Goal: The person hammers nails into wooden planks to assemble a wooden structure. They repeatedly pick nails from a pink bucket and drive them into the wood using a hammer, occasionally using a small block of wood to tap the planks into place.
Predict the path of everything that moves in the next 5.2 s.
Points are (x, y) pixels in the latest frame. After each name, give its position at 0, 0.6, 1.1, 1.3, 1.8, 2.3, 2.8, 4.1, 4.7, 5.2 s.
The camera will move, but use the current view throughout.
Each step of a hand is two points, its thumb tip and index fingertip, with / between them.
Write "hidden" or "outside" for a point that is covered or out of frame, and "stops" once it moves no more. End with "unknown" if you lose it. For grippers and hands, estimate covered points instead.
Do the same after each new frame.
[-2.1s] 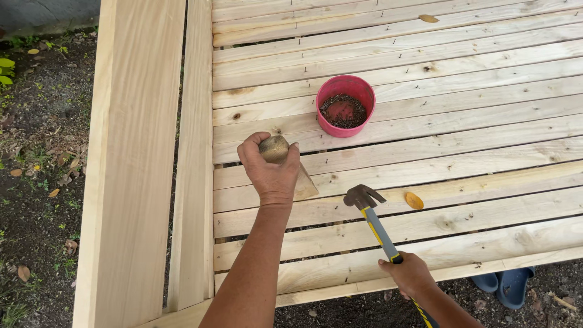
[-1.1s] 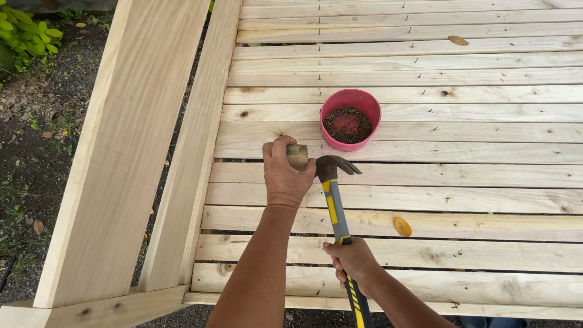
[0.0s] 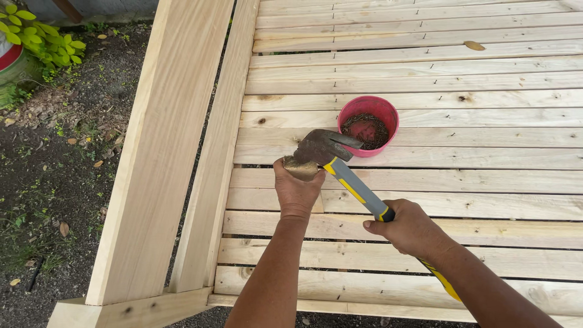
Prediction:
claw hammer with yellow and grey handle: (363, 193) (363, 202) (368, 212) (364, 214) (372, 219) (395, 229) (384, 249) (391, 234) (412, 264) (403, 267)
wedge-shaped wooden block: (302, 171) (302, 174) (307, 177) (305, 180) (311, 181) (310, 189) (310, 184) (315, 177) stops
left hand: (326, 170)/(292, 158) (326, 174)/(294, 161) (332, 176)/(300, 164) (331, 180)/(300, 167) (335, 180)/(305, 166) (333, 190)/(303, 176) (332, 186)/(303, 171) (336, 179)/(306, 163) stops
right hand: (361, 223)/(376, 225) (362, 233)/(374, 229) (359, 239)/(374, 246) (362, 247)/(374, 253) (368, 248)/(381, 257) (384, 257)/(396, 271) (376, 274)/(384, 286) (388, 259)/(401, 268) (415, 293)/(431, 297) (405, 293)/(418, 292)

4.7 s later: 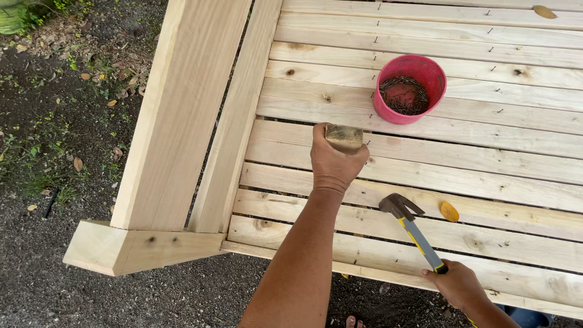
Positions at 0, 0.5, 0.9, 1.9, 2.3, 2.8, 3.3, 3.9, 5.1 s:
claw hammer with yellow and grey handle: (421, 241) (412, 243) (398, 236) (413, 231) (418, 203) (406, 207) (396, 215) (394, 202) (407, 174)
wedge-shaped wooden block: (343, 139) (342, 138) (342, 136) (342, 133) (340, 136) (337, 140) (324, 134) (334, 130) (335, 130)
left hand: (366, 143)/(334, 124) (365, 141)/(334, 122) (363, 141)/(330, 124) (364, 138)/(331, 119) (363, 141)/(332, 123) (361, 145)/(329, 126) (347, 137)/(312, 120) (357, 134)/(325, 117) (359, 135)/(328, 119)
right hand: (419, 269)/(434, 274) (410, 267)/(423, 268) (393, 268)/(406, 271) (391, 250)/(400, 256) (395, 229)/(404, 243) (391, 234)/(401, 246) (388, 245)/(400, 258) (386, 224)/(396, 235) (396, 202)/(408, 215)

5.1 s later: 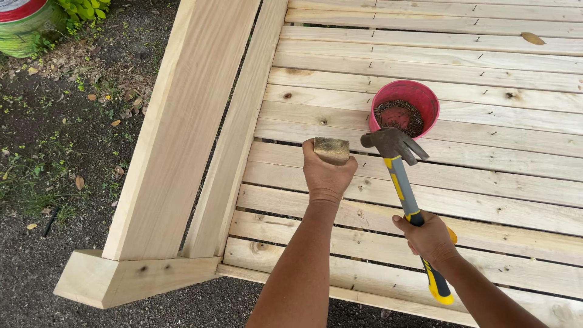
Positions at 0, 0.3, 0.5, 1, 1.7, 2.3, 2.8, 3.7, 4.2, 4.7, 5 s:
claw hammer with yellow and grey handle: (405, 194) (402, 217) (405, 224) (399, 222) (397, 219) (390, 155) (385, 166) (395, 172) (401, 168) (396, 176) (401, 166)
wedge-shaped wooden block: (332, 152) (333, 154) (379, 168) (314, 123) (302, 135) (321, 125) (327, 138) (334, 143) stops
left hand: (355, 156)/(324, 141) (361, 159)/(332, 143) (394, 170)/(370, 146) (333, 119)/(302, 108) (323, 129)/(291, 118) (343, 126)/(313, 112) (357, 135)/(319, 123) (358, 142)/(326, 130) (356, 144)/(328, 132) stops
right hand: (395, 223)/(408, 235) (405, 247)/(417, 256) (402, 248)/(416, 257) (401, 251)/(413, 257) (394, 248)/(407, 256) (380, 184)/(401, 196) (378, 199)/(400, 208) (391, 202)/(410, 212) (397, 203)/(418, 213) (391, 207)/(407, 212) (393, 208)/(411, 218)

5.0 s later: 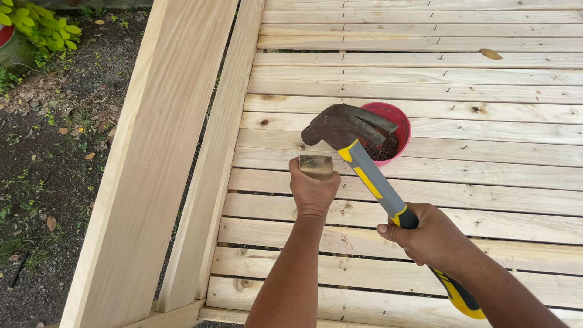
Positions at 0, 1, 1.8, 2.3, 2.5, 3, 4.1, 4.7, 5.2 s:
claw hammer with yellow and grey handle: (380, 187) (376, 193) (369, 196) (381, 189) (396, 199) (379, 222) (376, 209) (391, 202) (394, 207)
right hand: (376, 230)/(395, 238) (373, 232)/(389, 236) (370, 229)/(384, 231) (374, 225)/(389, 233) (389, 232)/(405, 242) (375, 252)/(388, 260) (370, 233)/(384, 243) (379, 228)/(388, 240) (379, 231)/(391, 241)

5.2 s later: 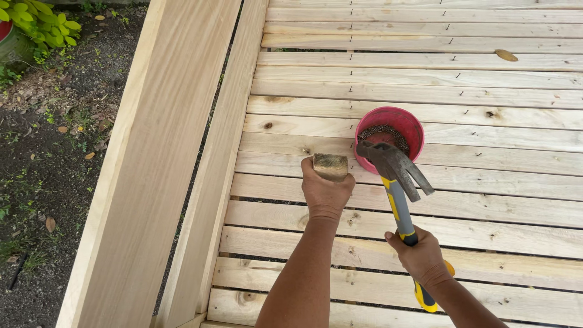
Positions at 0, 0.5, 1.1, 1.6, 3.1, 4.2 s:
claw hammer with yellow and grey handle: (402, 214) (393, 228) (408, 199) (400, 207) (368, 182) (403, 159)
wedge-shaped wooden block: (331, 168) (332, 167) (301, 169) (304, 136) (312, 144) (308, 146)
pink bucket of nails: (389, 138) (389, 138) (420, 117) stops
left hand: (350, 173)/(322, 161) (352, 173)/(323, 160) (322, 165)/(293, 156) (325, 135)/(295, 122) (338, 144)/(307, 138) (330, 151)/(298, 138)
right hand: (386, 239)/(397, 249) (384, 256)/(397, 268) (396, 222)/(408, 231) (390, 235)/(401, 244) (362, 213)/(378, 223) (391, 189)/(401, 200)

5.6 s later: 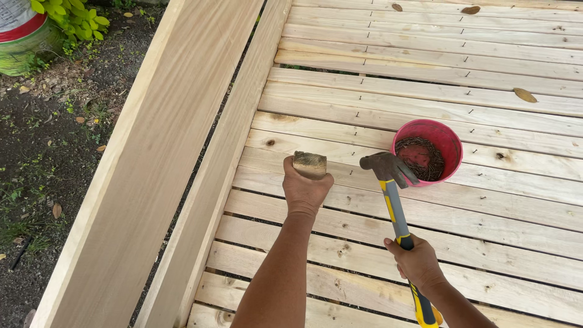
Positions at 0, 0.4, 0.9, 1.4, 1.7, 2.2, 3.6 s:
claw hammer with yellow and grey handle: (397, 217) (384, 232) (383, 237) (385, 236) (388, 241) (442, 255) (456, 224)
wedge-shaped wooden block: (310, 166) (279, 157) (286, 143) (309, 150) (324, 156) (384, 164) (386, 160)
left hand: (329, 174)/(300, 156) (299, 150)/(273, 141) (308, 140)/(281, 131) (332, 154)/(303, 138) (348, 157)/(321, 144) (409, 164)/(376, 149) (404, 153)/(379, 144)
right hand: (384, 242)/(395, 255) (383, 263)/(396, 270) (382, 265)/(393, 272) (383, 263)/(396, 272) (387, 267)/(399, 276) (433, 281)/(443, 295) (448, 251)/(458, 262)

